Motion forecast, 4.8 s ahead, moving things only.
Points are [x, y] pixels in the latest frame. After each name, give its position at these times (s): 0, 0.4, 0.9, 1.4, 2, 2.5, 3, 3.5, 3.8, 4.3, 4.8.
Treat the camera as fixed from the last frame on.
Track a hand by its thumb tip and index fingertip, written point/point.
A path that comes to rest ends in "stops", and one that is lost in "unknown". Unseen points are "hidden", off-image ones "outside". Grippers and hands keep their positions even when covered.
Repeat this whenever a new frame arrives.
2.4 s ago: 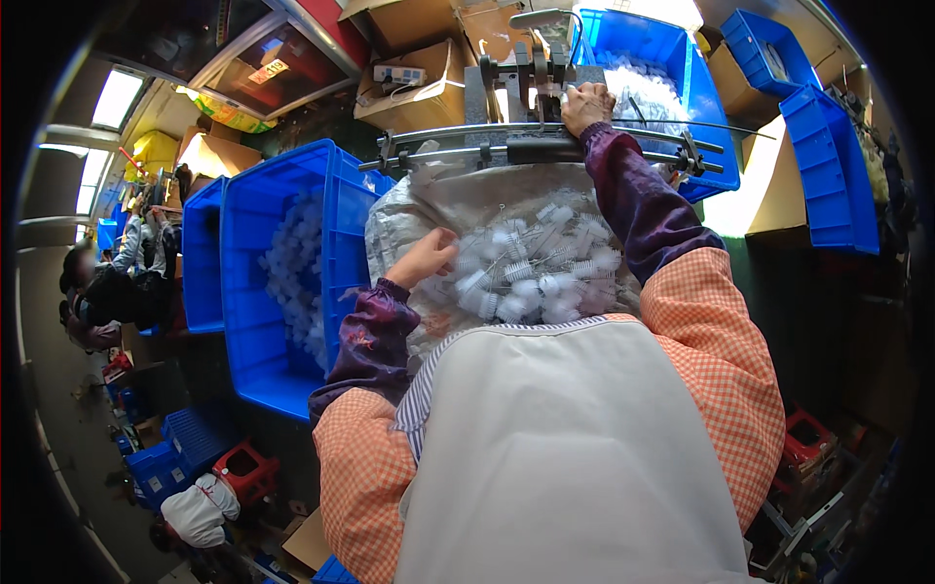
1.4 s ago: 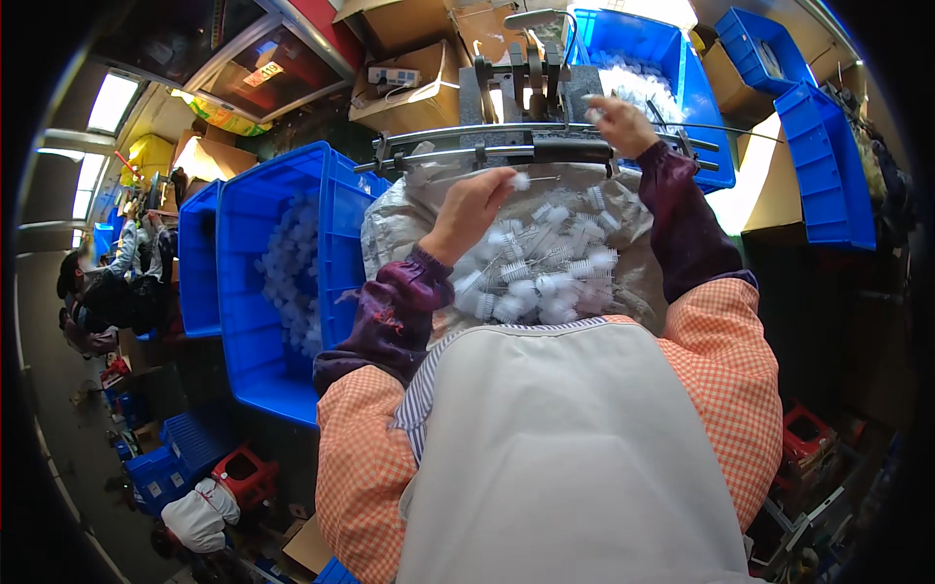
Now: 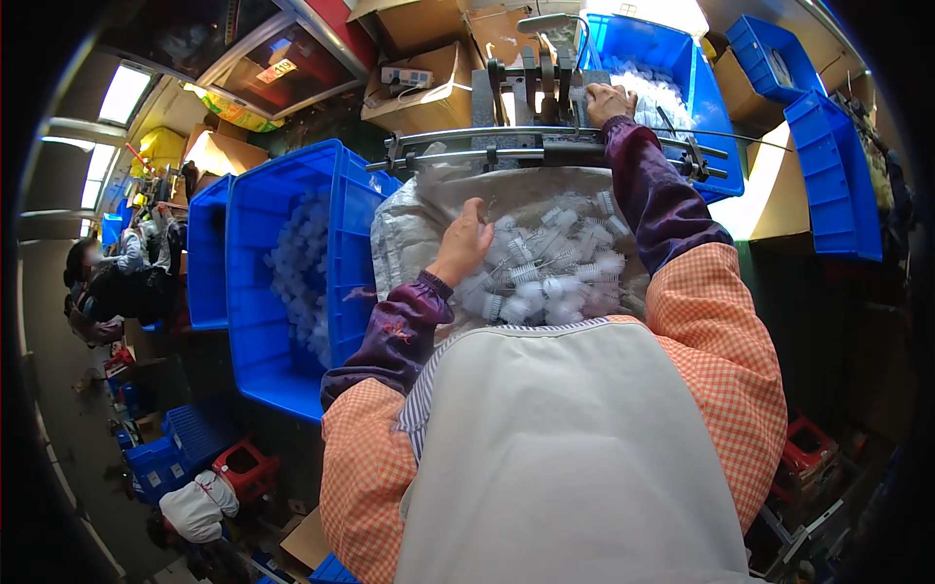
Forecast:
small white wire-stem brush: [581, 93] [579, 102] [579, 99] [641, 100] hidden hidden hidden hidden hidden hidden hidden
small white wire-stem brush: [484, 215] [485, 212] [479, 203] [529, 193] [583, 94] [578, 93] [577, 92] [583, 102] [561, 99] [601, 102] hidden
small white wire-stem brush: hidden hidden hidden hidden hidden hidden hidden [460, 239] [456, 227] [449, 213] [515, 185]
left hand: [488, 225]/[480, 208] [491, 214]/[485, 207] [475, 214]/[480, 203] [516, 199]/[520, 187] [496, 243]/[483, 224] [493, 242]/[488, 231] [476, 252]/[463, 237] [460, 244]/[459, 229] [458, 233]/[453, 225] [442, 220]/[447, 207] [504, 193]/[503, 173]
right hand: [586, 98]/[590, 91] [579, 105]/[587, 98] [582, 106]/[587, 99] [638, 95]/[642, 85] [586, 98]/[587, 92] [583, 95]/[585, 91] [582, 96]/[583, 90] [581, 106]/[588, 99] [561, 105]/[567, 98] [608, 99]/[607, 93] [550, 169]/[530, 155]

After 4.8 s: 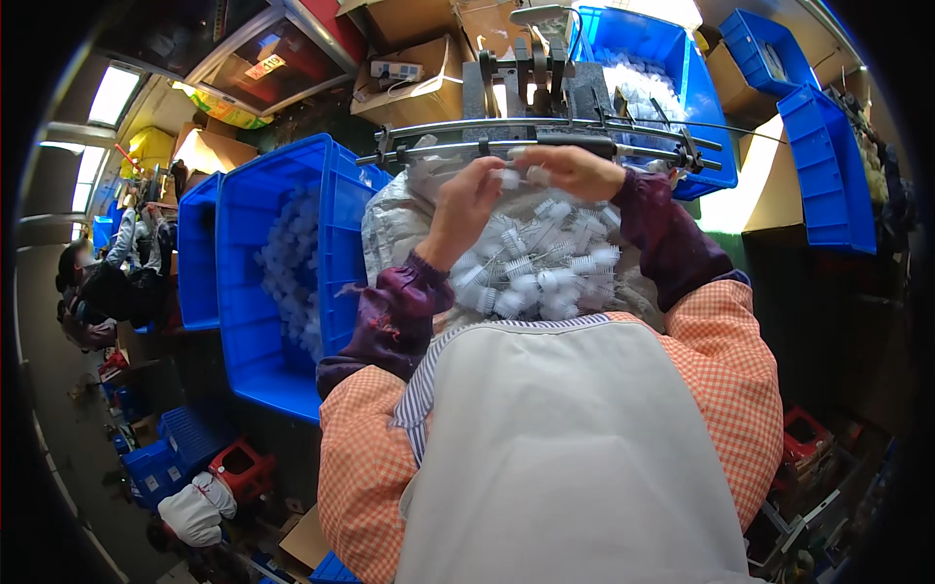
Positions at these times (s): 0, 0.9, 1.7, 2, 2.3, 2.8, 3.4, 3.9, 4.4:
small white wire-stem brush: [508, 177] [573, 87] [571, 86] [586, 92] [575, 95] [576, 95] hidden hidden hidden
small white wire-stem brush: hidden hidden hidden [446, 221] [442, 218] [427, 205] [529, 182] [583, 93] [571, 86]
left hand: [497, 185]/[496, 165] [485, 255]/[471, 224] [456, 241]/[451, 225] [448, 231]/[445, 220] [444, 219]/[438, 212] [421, 194]/[423, 194] [521, 178]/[523, 168] [532, 233]/[515, 193] [512, 254]/[511, 244]
right hand: [543, 160]/[523, 147] [577, 88]/[578, 83] [573, 87]/[573, 82] [583, 92]/[590, 85] [575, 97]/[581, 90] [578, 96]/[582, 90] [656, 84]/[684, 75] [580, 98]/[579, 91] [571, 86]/[574, 83]

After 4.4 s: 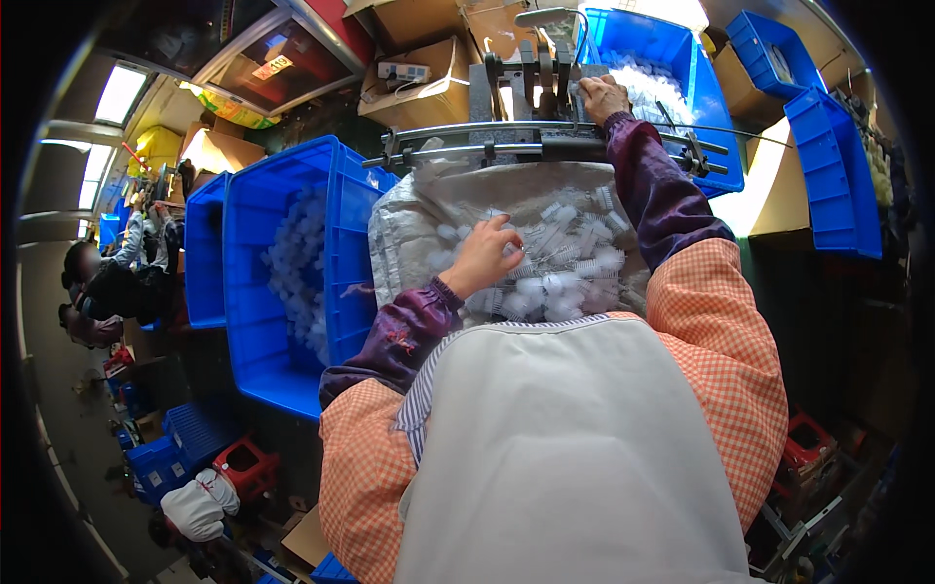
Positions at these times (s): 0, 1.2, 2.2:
small white wire-stem brush: [579, 89] [556, 95] hidden
small white wire-stem brush: [510, 248] [498, 191] [549, 142]
left hand: [519, 257]/[517, 247] [485, 192]/[483, 180] [546, 166]/[532, 149]
right hand: [579, 89]/[581, 86] [558, 99]/[565, 92] [564, 141]/[554, 131]

